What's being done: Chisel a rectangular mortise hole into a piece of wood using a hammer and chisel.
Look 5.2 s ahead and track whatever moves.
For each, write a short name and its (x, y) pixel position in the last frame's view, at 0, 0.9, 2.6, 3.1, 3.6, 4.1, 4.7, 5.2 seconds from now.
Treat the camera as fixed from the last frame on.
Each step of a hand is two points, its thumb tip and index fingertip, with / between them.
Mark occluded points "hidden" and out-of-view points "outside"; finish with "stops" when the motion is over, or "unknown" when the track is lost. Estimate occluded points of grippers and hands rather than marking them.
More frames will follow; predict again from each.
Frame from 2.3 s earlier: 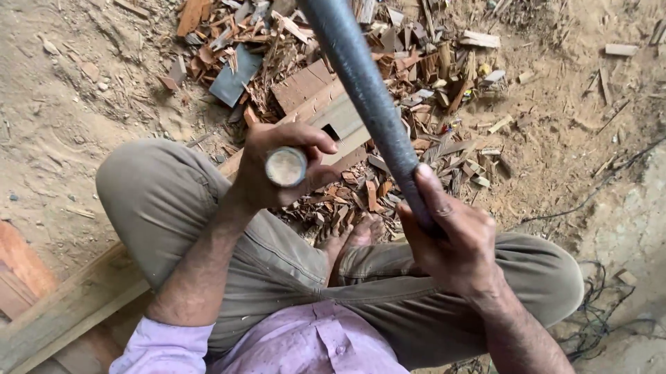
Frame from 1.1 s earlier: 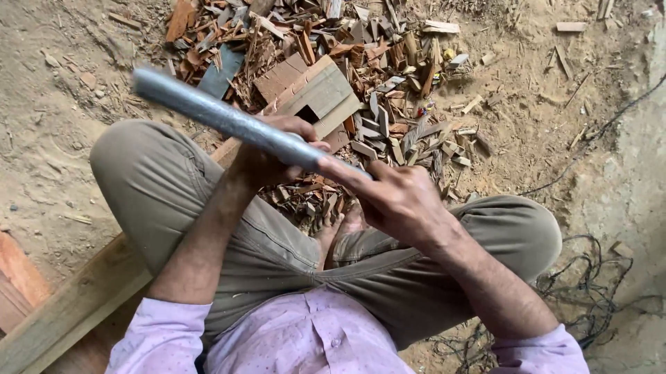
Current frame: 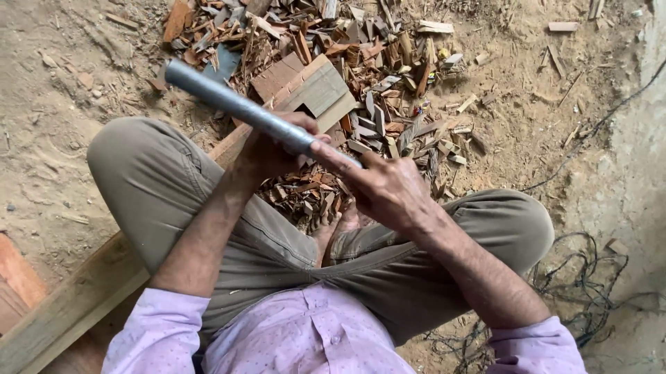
steel rod used as hammer: (265, 122) (259, 107) (388, 97) (383, 84) (381, 110) (384, 138) stops
narrow chisel with brown wooden handle: (291, 148) (285, 141) (184, 35) (180, 34) (175, 38) stops
long wooden beam with mortise: (109, 275) (109, 275) (109, 275) (109, 275) (109, 275) (128, 297) (143, 261) (150, 272)
left hand: (320, 152)/(315, 139) (313, 143)/(310, 136) outside outside (107, 132)/(73, 103) (177, 231)/(158, 209) (177, 218)/(128, 171) (189, 219)/(156, 169)
right hand: (345, 183)/(322, 152) (345, 183)/(327, 148) (383, 140)/(394, 108) (404, 145)/(404, 100) (392, 130)/(396, 90) (347, 99)/(371, 64) (323, 67)/(339, 12) (346, 84)/(353, 31)

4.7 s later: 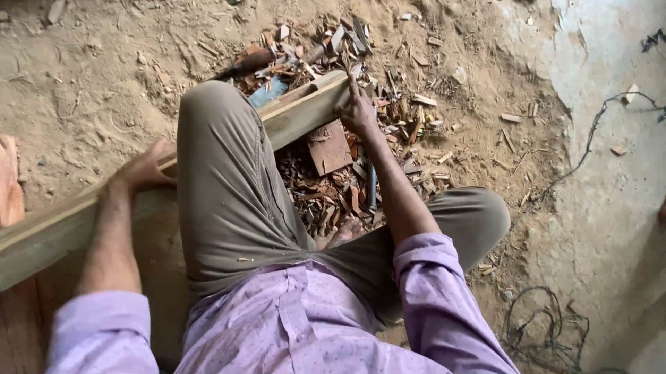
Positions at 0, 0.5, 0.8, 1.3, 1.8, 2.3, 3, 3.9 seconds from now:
long wooden beam with mortise: (156, 182) (153, 197) (161, 197) (165, 197) (135, 219) (143, 215) (164, 163) (163, 147)
left hand: (185, 185)/(161, 142) (191, 194)/(182, 150) (196, 196)/(202, 163) (195, 198)/(190, 156) (199, 205)/(182, 175) (202, 200)/(191, 182) (205, 200)/(194, 180) (181, 161)/(160, 139)
right hand: (335, 107)/(353, 76) (348, 124)/(359, 92) (352, 140)/(364, 124) (349, 127)/(364, 107) (364, 140)/(372, 136) (362, 141)/(370, 130) (363, 136)/(372, 122) (335, 172)/(321, 153)

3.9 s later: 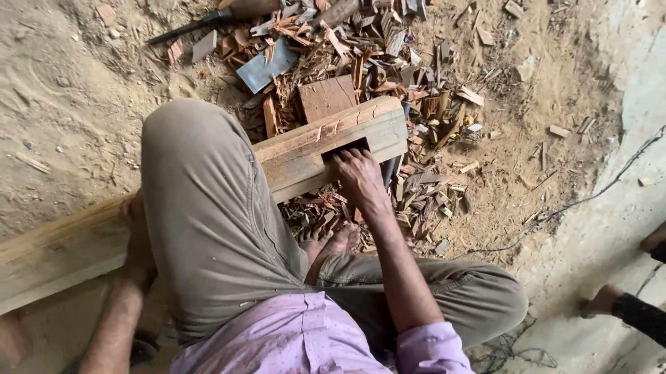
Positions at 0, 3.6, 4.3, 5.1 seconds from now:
wide-blade chisel with wooden handle: (339, 12) hidden (418, 87) (439, 176)
long wooden beam with mortise: (120, 234) (284, 170) (316, 184) (316, 184)
right hand: (352, 181)/(338, 152) (384, 125)/(376, 124) (481, 188)/(461, 168) (633, 295)/(623, 227)

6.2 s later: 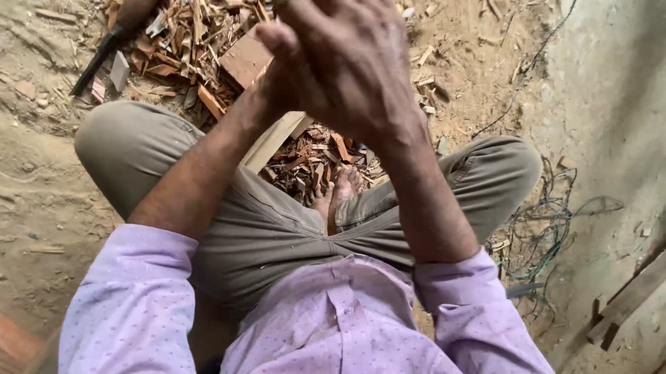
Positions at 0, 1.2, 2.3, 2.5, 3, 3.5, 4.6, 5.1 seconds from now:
wide-blade chisel with wooden handle: hidden outside hidden hidden hidden hidden hidden (232, 39)
long wooden beam with mortise: (265, 148) (265, 148) (265, 148) (265, 148) (265, 148) (265, 148) (265, 148) (248, 166)
left hand: (353, 80)/(357, 55) (355, 78)/(361, 55) (349, 66)/(348, 49) (350, 62)/(349, 48) (346, 70)/(349, 63) (333, 86)/(336, 67) (306, 94)/(310, 95) (276, 35)/(272, 11)
right hand: (272, 45)/outside (268, 36)/outside (260, 41)/(268, 46) (268, 25)/(259, 6) (251, 50)/(252, 14) (248, 70)/(253, 35) (245, 92)/(233, 54) (320, 114)/(303, 107)

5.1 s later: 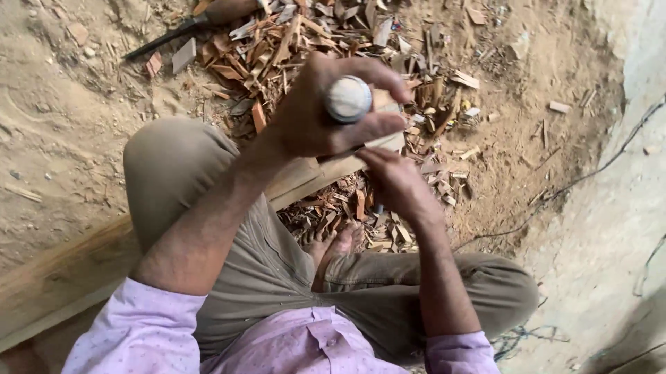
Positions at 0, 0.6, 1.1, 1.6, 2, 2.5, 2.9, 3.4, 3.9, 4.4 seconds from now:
steel rod used as hammer: (379, 206) (375, 187) (373, 175) (386, 91) (387, 111) (429, 119) (446, 139) (352, 130) (347, 133) (360, 148)
wide-blade chisel with wooden handle: (347, 104) (356, 66) (374, 91) (359, 136) (369, 160) (374, 154) (369, 154) (370, 173) (365, 178) (367, 182)
long wooden beam with mortise: (281, 189) (270, 183) (240, 163) stops
left hand: (394, 122)/(398, 96) (388, 95)/(394, 6) (398, 127)/(399, 68) (389, 168)/(393, 147) (388, 195)/(387, 178) (393, 191)/(393, 175) (386, 192)/(385, 177) (380, 209)/(390, 192) (377, 210)/(392, 194) (379, 217)/(393, 196)
right hand: (369, 165)/(356, 151) (353, 177)/(337, 159) (383, 186)/(379, 179) (371, 174)/(381, 165) (371, 171)/(376, 161) (396, 179)/(421, 143) (419, 241)/(492, 185) (420, 231)/(412, 209) (404, 225)/(397, 190) (401, 234)/(401, 199)

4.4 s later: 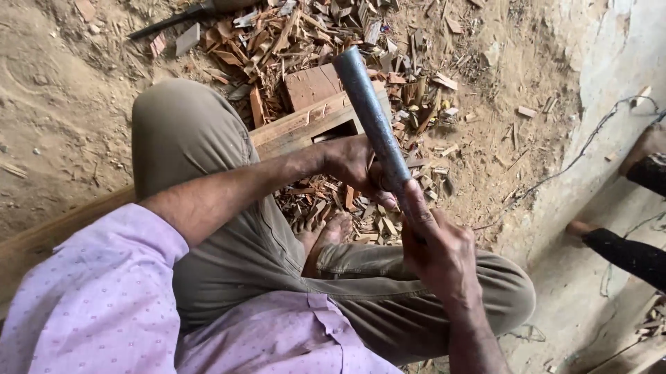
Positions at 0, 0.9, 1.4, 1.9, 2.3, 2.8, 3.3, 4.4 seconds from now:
steel rod used as hammer: (380, 135) (375, 141) (521, 119) (553, 129) (409, 118) (411, 120) (445, 126) (463, 124)
wide-blade chisel with wooden handle: (377, 171) (379, 176) (392, 135) (400, 148) (393, 159) (397, 158) (379, 151) (375, 146)
left hand: (386, 205)/(399, 187) (383, 210)/(395, 196) (410, 170)/(398, 153) (412, 187)/(408, 174) (405, 186)/(416, 169) (407, 188)/(418, 173) (431, 159)/(432, 152) (426, 153)/(414, 156)
right hand: (406, 222)/(413, 186) (410, 215)/(411, 180) (443, 218)/(505, 184) (451, 219)/(530, 200) (417, 206)/(434, 167) (416, 203)/(433, 168) (419, 204)/(449, 167) (423, 196)/(457, 167)

